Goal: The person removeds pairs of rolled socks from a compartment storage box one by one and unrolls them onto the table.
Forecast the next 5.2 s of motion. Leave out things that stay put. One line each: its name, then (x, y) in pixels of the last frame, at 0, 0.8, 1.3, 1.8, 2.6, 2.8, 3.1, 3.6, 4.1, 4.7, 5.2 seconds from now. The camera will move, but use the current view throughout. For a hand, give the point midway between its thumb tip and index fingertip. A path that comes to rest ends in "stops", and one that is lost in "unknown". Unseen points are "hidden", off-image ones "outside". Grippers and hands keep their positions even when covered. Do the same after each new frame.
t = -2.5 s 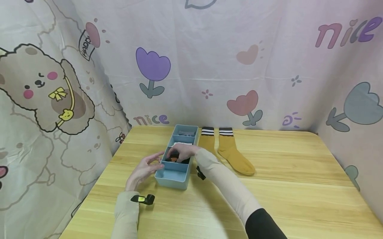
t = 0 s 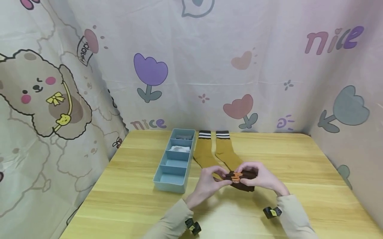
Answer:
brown sock with orange trim: (240, 179) (262, 184) (270, 183) (274, 189) (274, 184) (273, 182) (273, 180) (272, 179) (272, 177) stops
left hand: (227, 180) (245, 184) (257, 192) (265, 196) (265, 190) stops
right hand: (235, 178) (262, 186) (269, 180) (270, 179) (269, 172) (268, 168) (268, 166) (267, 167) (266, 162) (265, 159) (264, 158)

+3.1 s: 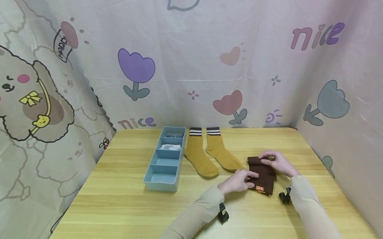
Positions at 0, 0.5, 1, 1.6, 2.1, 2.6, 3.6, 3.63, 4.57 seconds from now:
right hand: (258, 161) (257, 161) (256, 157) (255, 154) (254, 153) (252, 151) (250, 147) stops

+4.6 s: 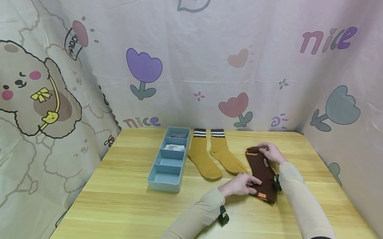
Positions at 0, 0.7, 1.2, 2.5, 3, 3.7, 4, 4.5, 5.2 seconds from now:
brown sock with orange trim: (263, 173) (263, 173) (263, 172) (276, 168) (273, 163) (259, 158) (260, 159) (254, 157) (251, 155)
right hand: (256, 149) (251, 149) (252, 148) (291, 160) (292, 162) (272, 165) (274, 168) (263, 168) (266, 165)

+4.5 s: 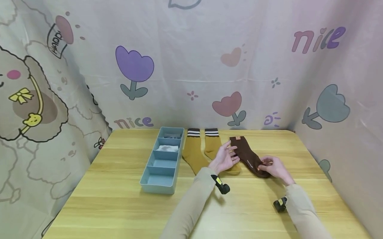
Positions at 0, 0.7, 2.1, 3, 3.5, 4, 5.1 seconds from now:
brown sock with orange trim: (248, 156) (245, 154) (248, 150) (266, 152) (266, 151) (268, 154) (262, 146)
left hand: (232, 145) (226, 143) (228, 140) (246, 144) (246, 146) (242, 147) (239, 145)
right hand: (257, 167) (259, 164) (261, 156) (283, 158) (282, 161) unknown

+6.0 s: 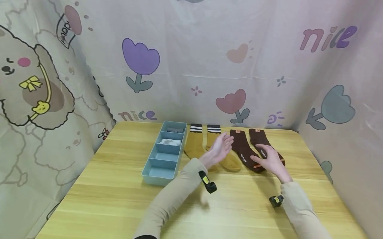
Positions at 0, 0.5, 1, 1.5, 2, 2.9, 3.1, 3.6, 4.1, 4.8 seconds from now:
pair of white socks: (171, 142) (171, 142) (171, 142) (171, 142) (171, 142) (166, 142) (166, 142) (165, 142) (167, 139) (190, 161)
left hand: (225, 135) (201, 132) (169, 134) (146, 141) (147, 151) (148, 155) (148, 154) (148, 154) (147, 153) (177, 165)
right hand: (252, 152) (231, 147) (202, 141) (179, 138) (167, 139) (161, 144) (161, 144) (161, 143) (161, 137) (184, 159)

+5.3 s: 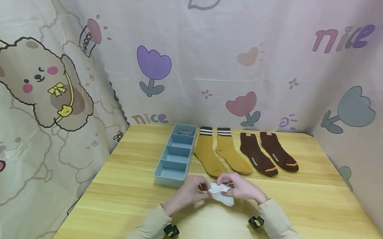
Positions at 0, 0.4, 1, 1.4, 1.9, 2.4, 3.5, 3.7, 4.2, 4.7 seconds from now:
pair of white socks: (221, 193) (225, 200) (225, 200) (225, 204) (225, 206) (223, 206) stops
left hand: (207, 196) (211, 202) (209, 203) (215, 210) (214, 212) (212, 213) (210, 215) (208, 215) (205, 215) (203, 212)
right hand: (218, 192) (219, 196) (227, 198) (226, 196) (226, 197) (223, 197) (220, 191) (222, 191) (224, 186) (227, 189)

